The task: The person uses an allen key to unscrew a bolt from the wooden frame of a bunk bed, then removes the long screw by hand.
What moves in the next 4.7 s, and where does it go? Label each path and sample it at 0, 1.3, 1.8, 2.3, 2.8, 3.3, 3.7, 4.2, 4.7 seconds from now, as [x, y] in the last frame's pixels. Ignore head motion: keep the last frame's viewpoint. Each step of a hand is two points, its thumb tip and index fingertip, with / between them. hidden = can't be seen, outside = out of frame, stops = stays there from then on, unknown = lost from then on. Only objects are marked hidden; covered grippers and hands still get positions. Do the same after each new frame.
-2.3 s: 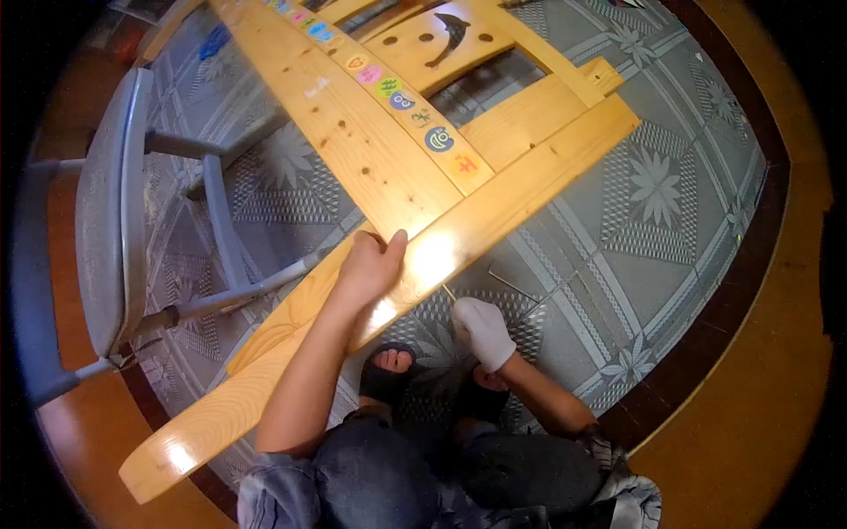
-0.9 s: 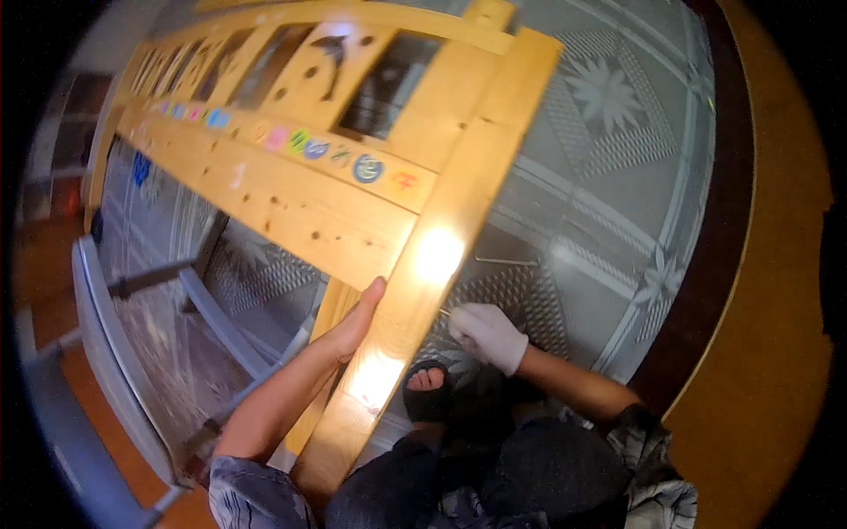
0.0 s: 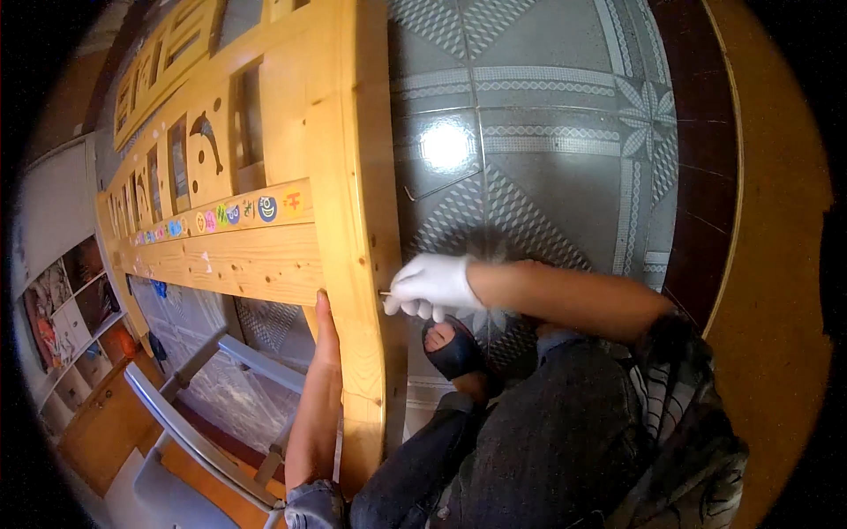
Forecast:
wooden bunk bed frame with stickers: [258, 212] [257, 212] [250, 204] [251, 205] [217, 226] [235, 218] stops
L-shaped allen key: [441, 189] [441, 189] [441, 189] [441, 189] [441, 189] [441, 189] [441, 189] [404, 208] [347, 240]
long metal screw: [388, 294] [362, 279] stops
left hand: [317, 290]/[361, 282] [316, 291]/[351, 282] [304, 286]/[345, 281] [305, 296]/[329, 286] [275, 301]/[292, 282] [307, 301]/[319, 298] [331, 286]/[319, 290] [419, 305]/[406, 287] [398, 310]/[384, 289]
right hand: [394, 297]/[394, 311] [385, 242]/[418, 228] [351, 192]/[372, 197] [363, 199]/[359, 178] [314, 225]/[343, 185] [291, 203]/[330, 186] [465, 191]/[462, 173] [412, 209]/[411, 205] [353, 246]/[356, 247]

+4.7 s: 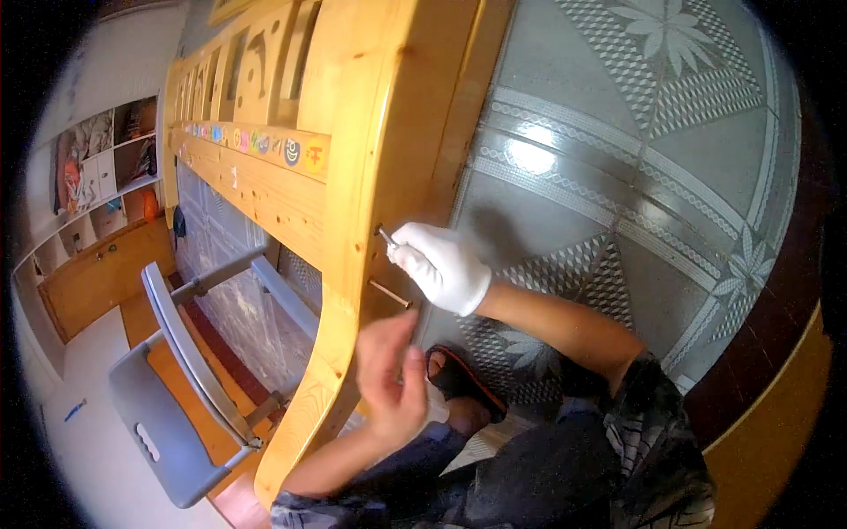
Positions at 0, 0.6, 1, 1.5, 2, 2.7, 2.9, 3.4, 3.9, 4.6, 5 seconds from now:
L-shaped allen key: [392, 243] [382, 227] [383, 226] [388, 220] [385, 221] [402, 230] [410, 222] [407, 227] [394, 230] [327, 186] [278, 258]
left hand: [413, 348]/[410, 318] [361, 254]/[314, 207] [363, 256]/[316, 211] [358, 254]/[315, 210] [357, 254]/[315, 209] [365, 246]/[319, 205] [368, 232]/[321, 196] [346, 234]/[323, 197] [336, 232]/[323, 193] [335, 234]/[325, 195] [347, 230]/[330, 196]
right hand: [398, 250]/[402, 251] [394, 251]/[398, 255] [392, 256]/[396, 263] [394, 246]/[396, 255] [394, 247]/[407, 241] [432, 225]/[439, 202] [434, 201]/[460, 190] [441, 149]/[451, 162] [415, 148]/[423, 153] [362, 193]/[372, 170] [326, 266]/[329, 234]

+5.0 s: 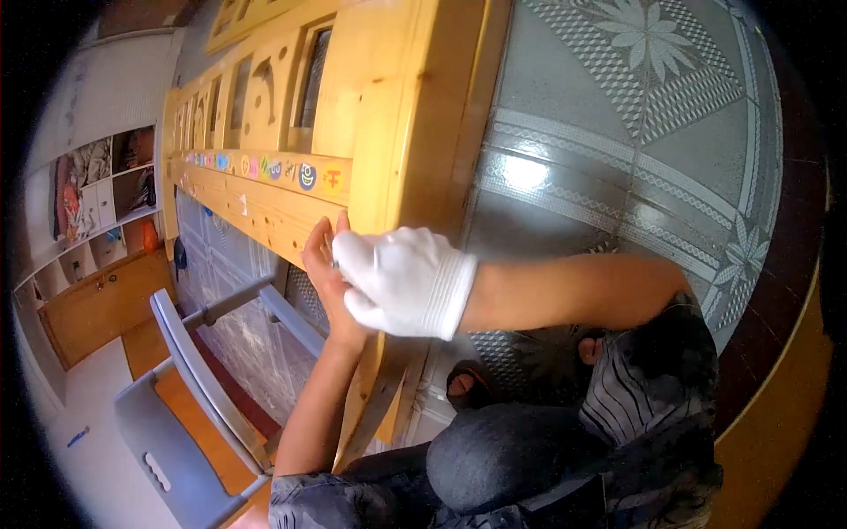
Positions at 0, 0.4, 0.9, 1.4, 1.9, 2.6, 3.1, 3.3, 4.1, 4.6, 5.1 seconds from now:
L-shaped allen key: [337, 264] [413, 256] [419, 269] [426, 270] [416, 252] [402, 294] [398, 293] [408, 277] [395, 294] [403, 285] [402, 289]
left hand: [368, 251]/[349, 219] [353, 247]/[341, 215] [358, 252]/[348, 214] [365, 248]/[353, 210] [365, 245]/[352, 209] [358, 246]/[348, 210] [348, 254]/[334, 221] [366, 288]/[358, 274] [392, 323]/[378, 337] [413, 330]/[398, 330] [415, 336]/[407, 329]
right hand: [355, 284]/[359, 253] [367, 330]/[370, 305] [382, 337]/[387, 325] [394, 345]/[405, 333] [357, 349]/[386, 317] [374, 318]/[415, 280] [379, 315]/[415, 278] [378, 291]/[423, 262] [389, 274]/[390, 279] [402, 287]/[411, 278] [404, 286]/[413, 281]

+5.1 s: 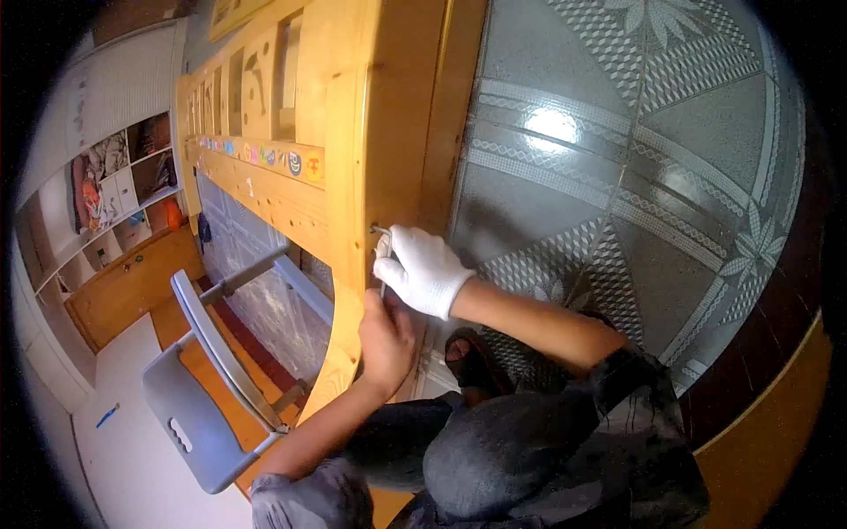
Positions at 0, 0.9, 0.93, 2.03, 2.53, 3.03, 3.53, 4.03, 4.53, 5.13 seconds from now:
L-shaped allen key: [385, 262] [389, 229] [389, 229] [385, 234] [386, 232] [404, 230] [427, 222] [400, 220] [337, 245] [399, 252]
left hand: [398, 306]/[391, 299] [332, 253]/[315, 219] [333, 252]/[315, 218] [334, 251]/[317, 218] [337, 251]/[319, 218] [383, 228]/[324, 192] [373, 225]/[323, 191] [356, 237]/[323, 193] stops
right hand: [385, 260]/[396, 255] [398, 235]/[400, 235] [396, 237]/[400, 236] [388, 239]/[391, 253] [383, 244]/[398, 236] [421, 227]/[427, 215] [450, 189]/[442, 212] [395, 167]/[412, 161] [343, 257]/[346, 234] [358, 328]/[360, 315]

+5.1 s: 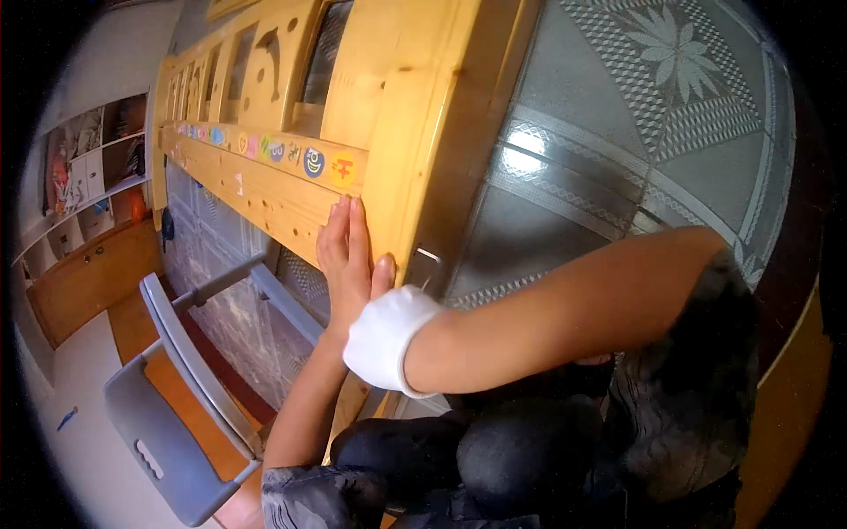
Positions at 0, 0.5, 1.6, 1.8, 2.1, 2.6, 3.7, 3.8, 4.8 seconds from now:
L-shaped allen key: [431, 275] [426, 273] [407, 304] [415, 302] [416, 305] [419, 298] [441, 246] [427, 249] [414, 233]
right hand: [386, 357]/[384, 342] [408, 348]/[411, 340] [413, 283]/[409, 297] [411, 290]/[410, 299] [417, 283]/[420, 295] [409, 304]/[422, 280] [444, 253]/[451, 253] [436, 255]/[443, 253] [432, 238]/[436, 226]

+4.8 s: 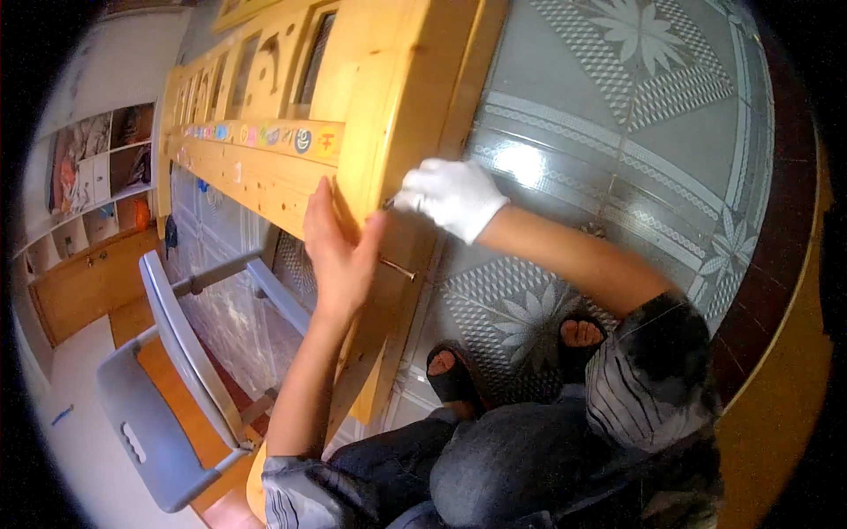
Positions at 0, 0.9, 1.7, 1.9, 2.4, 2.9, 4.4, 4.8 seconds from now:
L-shaped allen key: [393, 204] [398, 207] [398, 207] [398, 207] [433, 207] [421, 203] [412, 248] [386, 283]
left hand: [372, 211]/[325, 181] [385, 222]/[342, 175] [386, 218]/[353, 182] [383, 215]/[382, 189] [392, 217]/[391, 201] [389, 212]/[390, 194] [367, 229]/[347, 184] [371, 227]/[347, 182]
right hand: [409, 208]/[414, 198] [401, 214]/[415, 214] [402, 219]/[416, 209] [400, 221]/[414, 208] [450, 180]/[442, 203] [460, 163]/[457, 174] [379, 343]/[394, 320] [383, 314]/[397, 282]

